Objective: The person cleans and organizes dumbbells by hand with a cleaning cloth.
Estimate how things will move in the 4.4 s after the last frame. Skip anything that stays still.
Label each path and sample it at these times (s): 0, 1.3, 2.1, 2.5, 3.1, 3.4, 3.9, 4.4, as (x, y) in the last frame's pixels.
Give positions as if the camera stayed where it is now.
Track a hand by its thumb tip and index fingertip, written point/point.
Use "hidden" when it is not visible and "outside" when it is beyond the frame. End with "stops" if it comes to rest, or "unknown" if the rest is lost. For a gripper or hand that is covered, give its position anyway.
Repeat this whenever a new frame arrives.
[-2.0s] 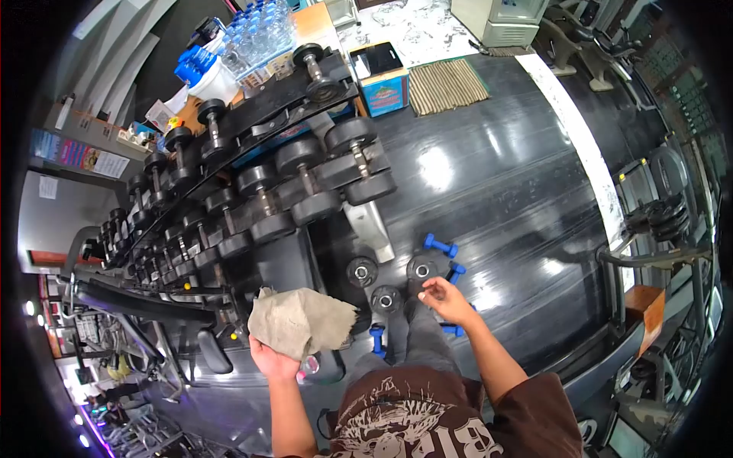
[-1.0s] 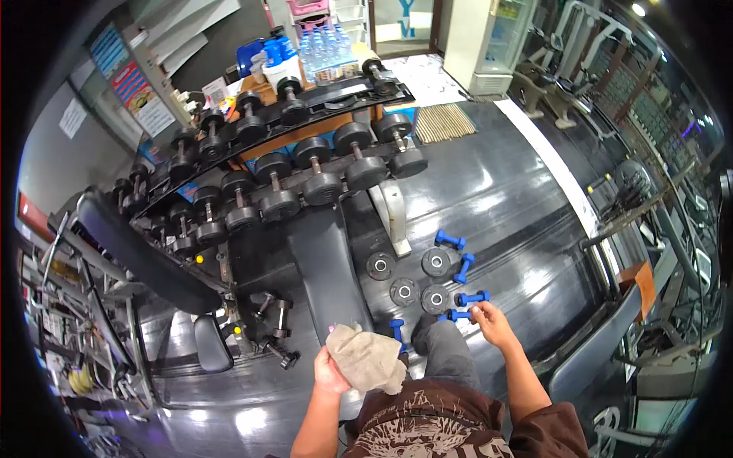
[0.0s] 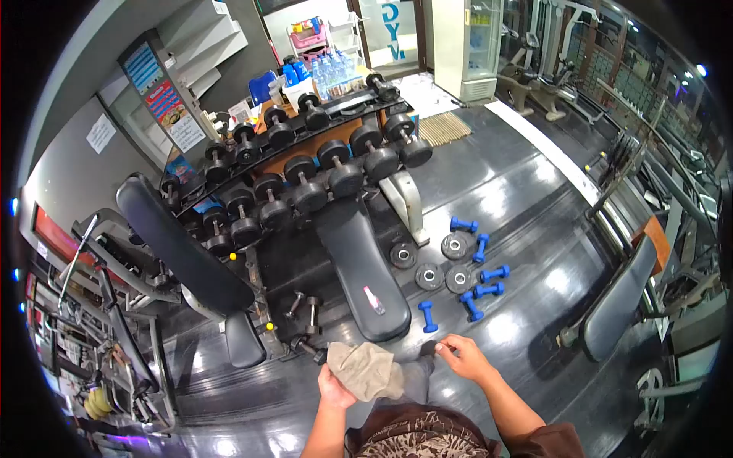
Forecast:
beige cleaning cloth: (365, 370) (216, 356) (240, 321) (247, 304) (252, 310) stops
left hand: (327, 358)/(354, 346) (202, 350)/(212, 343) (240, 317)/(240, 320) (249, 306)/(246, 303) (256, 314)/(251, 311) stops
right hand: (439, 348)/(441, 348) (283, 351)/(290, 353) (302, 326)/(307, 327) (294, 318)/(297, 319) (306, 314)/(306, 312) (297, 328)/(300, 329) (300, 345)/(307, 340) (303, 343)/(309, 344)

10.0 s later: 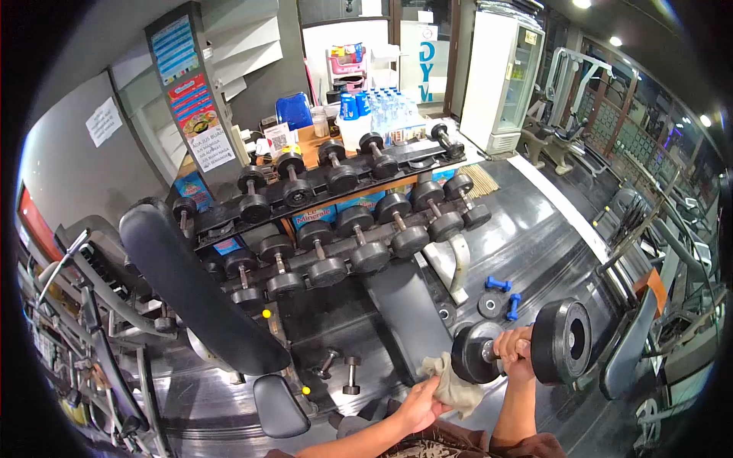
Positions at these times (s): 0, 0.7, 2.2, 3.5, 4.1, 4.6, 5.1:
beige cleaning cloth: (454, 386) (419, 374) (338, 272) (340, 201) (254, 220) (233, 235) (212, 221)
black dumbbell with ringed ends: (518, 347) (484, 342) (364, 232) (370, 153) (306, 165) (249, 176) (246, 165)
left hand: (437, 376)/(454, 376) (413, 359)/(432, 358) (333, 264)/(354, 266) (333, 196)/(346, 200) (237, 221)/(250, 215) (219, 235)/(226, 235) (219, 220)/(215, 222)
right hand: (520, 343)/(518, 353) (485, 336)/(486, 344) (362, 225)/(371, 238) (372, 148)/(372, 152) (304, 159)/(307, 162) (245, 171)/(249, 173) (246, 162)/(249, 162)

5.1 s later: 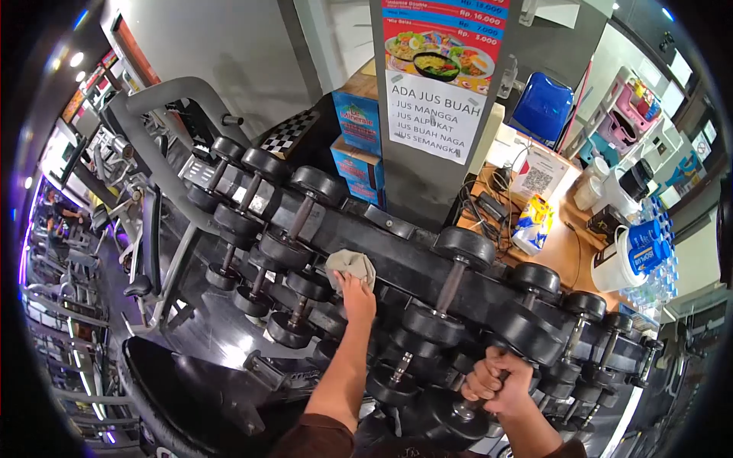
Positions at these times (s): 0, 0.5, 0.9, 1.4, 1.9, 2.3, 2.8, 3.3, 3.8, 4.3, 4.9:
beige cleaning cloth: (350, 269) (355, 281) (380, 293) (385, 214) (392, 239) (357, 230) (346, 307) (342, 407) (338, 420) (334, 426) outside
black dumbbell with ringed ends: (490, 376) (482, 359) (498, 360) (520, 367) (508, 365) (511, 380) (479, 347) (379, 243) (372, 238) (369, 252) (371, 252)
left hand: (363, 279)/(355, 274) (354, 286)/(351, 277) (374, 287)/(374, 299) (412, 225)/(405, 223) (386, 228)/(378, 238) (380, 247)/(369, 239) (339, 318)/(346, 321) (335, 416)/(341, 420) (332, 425)/(335, 432) (326, 433)/(331, 434) outside
right hand: (497, 359)/(500, 373) (481, 346)/(487, 358) (497, 350)/(500, 358) (522, 354)/(521, 371) (507, 353)/(509, 362) (512, 369)/(512, 380) (473, 322)/(484, 338) (372, 221)/(382, 229) (366, 219)/(371, 225) (360, 225)/(364, 236) (375, 426)/(386, 420)

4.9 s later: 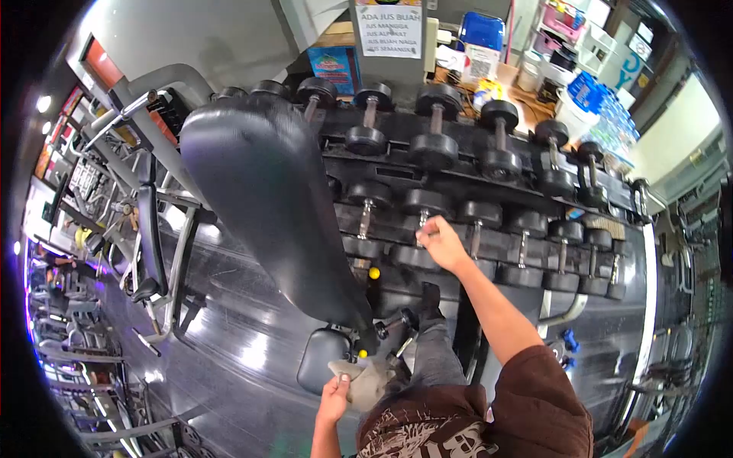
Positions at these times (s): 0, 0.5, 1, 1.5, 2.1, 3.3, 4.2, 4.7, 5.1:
beige cleaning cloth: (366, 381) (358, 404) (386, 410) (380, 405) (365, 390) (455, 421) (534, 449) outside outside
smaller black dumbbell: (393, 323) (393, 323) (393, 323) (393, 323) (395, 323) (489, 454) outside (525, 456) outside
left hand: (345, 376)/(355, 381) (362, 409)/(358, 395) (387, 409)/(381, 402) (384, 414)/(380, 408) (373, 405)/(370, 394) (440, 432)/(447, 422) outside/(525, 453) outside outside
right hand: (418, 234)/(425, 229) (453, 357)/(455, 354) (439, 401)/(441, 401) (413, 350)/(414, 351) (392, 315)/(393, 319) (478, 457)/(483, 445) outside outside/(521, 451) outside

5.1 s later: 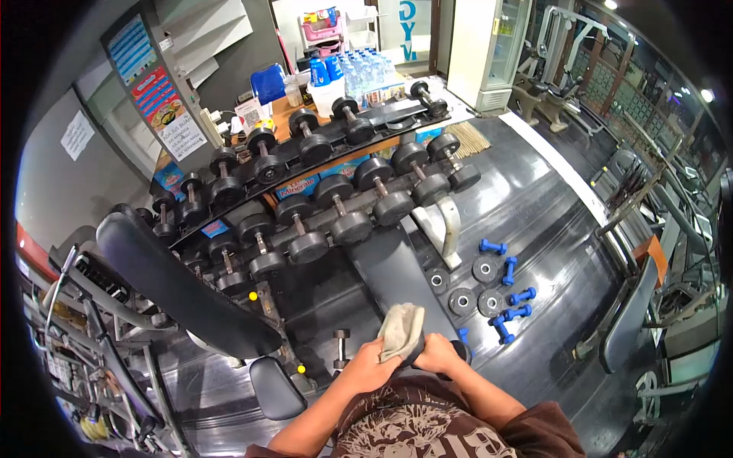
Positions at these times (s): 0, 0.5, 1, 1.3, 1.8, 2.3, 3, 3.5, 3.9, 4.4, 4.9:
beige cleaning cloth: (401, 331) (390, 311) (375, 322) (393, 300) (387, 306) (399, 327) (341, 249) (321, 196) (297, 177) (304, 198) (332, 181)
smaller black dumbbell: (433, 352) (431, 352) (439, 340) (426, 345) (434, 341) (436, 348) (378, 277) (350, 249) (341, 232) (351, 224) (334, 148)
left hand: (400, 359)/(404, 347) (394, 328)/(396, 319) (363, 326)/(374, 318) (411, 326)/(412, 310) (383, 319)/(391, 309) (396, 338)/(404, 335) (334, 258)/(346, 259) (320, 208)/(325, 206) (297, 184)/(305, 184) (295, 205)/(302, 206) (328, 178)/(344, 182)
right hand: (413, 356)/(420, 350) (414, 358)/(421, 351) (420, 342)/(425, 335) (405, 347)/(416, 343) (410, 343)/(413, 334) (414, 337)/(418, 329) (367, 281)/(381, 284) (336, 253)/(350, 256) (333, 242)/(342, 243) (343, 229)/(350, 228) (343, 154)/(339, 164)

